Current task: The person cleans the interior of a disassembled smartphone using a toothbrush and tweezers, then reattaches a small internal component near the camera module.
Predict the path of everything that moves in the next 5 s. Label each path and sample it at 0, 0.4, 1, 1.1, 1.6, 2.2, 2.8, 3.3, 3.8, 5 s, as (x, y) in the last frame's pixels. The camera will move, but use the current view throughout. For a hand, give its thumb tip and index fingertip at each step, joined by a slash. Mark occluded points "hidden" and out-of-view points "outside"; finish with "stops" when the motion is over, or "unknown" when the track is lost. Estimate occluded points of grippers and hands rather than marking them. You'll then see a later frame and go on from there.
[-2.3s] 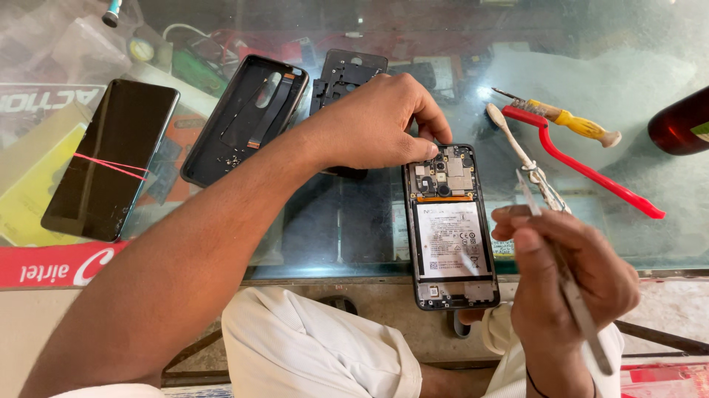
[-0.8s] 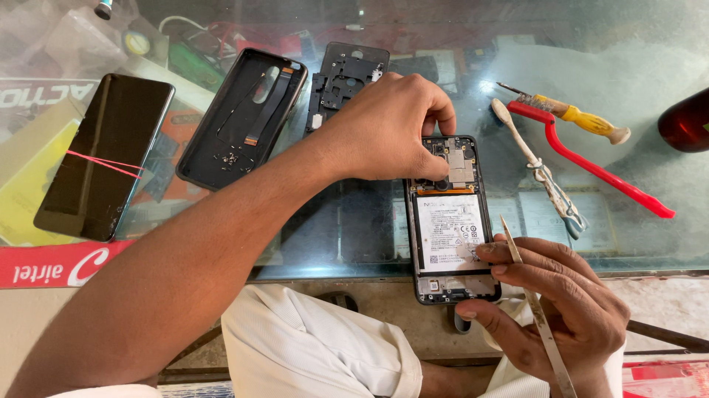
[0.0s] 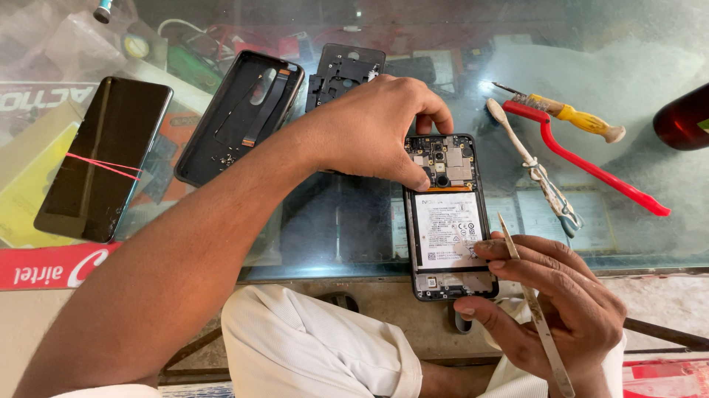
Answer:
metal tweezers: (534, 305) (561, 246) (590, 181) stops
white toothbrush: (532, 166) (532, 166) (532, 166) (532, 166) (531, 181) (482, 228) (465, 223) (471, 228) (471, 222) (476, 227)
left hand: (418, 190)/(440, 134) (419, 184)/(438, 137) (415, 160)/(440, 130) (416, 159)/(446, 133) (422, 174)/(419, 163) (426, 180)/(414, 164) (422, 180)/(415, 161) (425, 183)/(419, 165) (427, 181)/(432, 156) (428, 180)/(441, 134)
right hand: (464, 292)/(505, 255) (646, 249)/(646, 268) (568, 201)/(594, 183) (550, 212)/(578, 197) (562, 222)/(565, 192) (504, 268)/(510, 235) (478, 262)/(474, 228) (488, 273)/(484, 240) (485, 263)/(484, 228) (481, 262)/(478, 228)

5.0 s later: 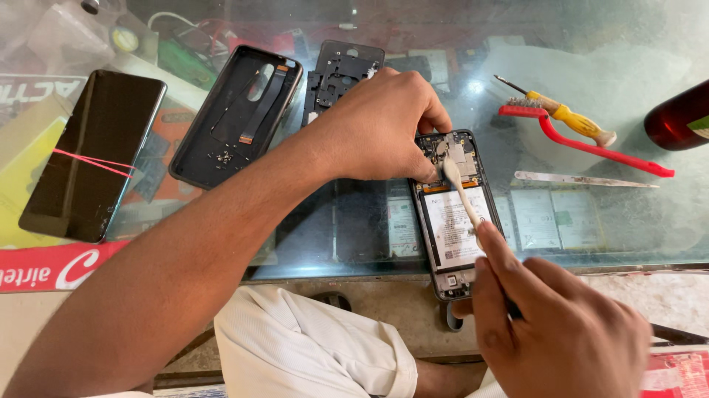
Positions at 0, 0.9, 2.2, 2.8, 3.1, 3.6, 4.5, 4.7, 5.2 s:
white toothbrush: (477, 224) (479, 237) (458, 215) (475, 236) (472, 236) (474, 228) (468, 236) (475, 244) (469, 236)
right hand: (482, 259)/(479, 225) (483, 265)/(484, 230) (474, 277)/(473, 230) (477, 277)/(474, 229) (477, 282)/(475, 236) (482, 278)/(479, 233) (486, 293)/(483, 249) (477, 283)/(473, 240) (480, 273)/(477, 229)

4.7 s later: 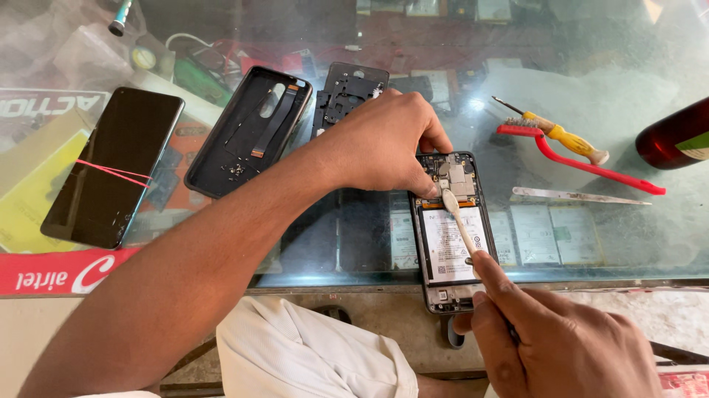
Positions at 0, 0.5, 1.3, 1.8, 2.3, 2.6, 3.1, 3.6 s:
white toothbrush: (475, 256) (469, 248) (486, 221) (487, 236) (478, 247) (491, 240) (494, 234) (501, 255)
right hand: (477, 294)/(474, 252) (480, 284)/(476, 242) (489, 267)/(487, 228) (493, 283)/(490, 243) (502, 282)/(497, 243) (506, 281)/(500, 238) (510, 273)/(504, 234) (521, 290)/(516, 250)

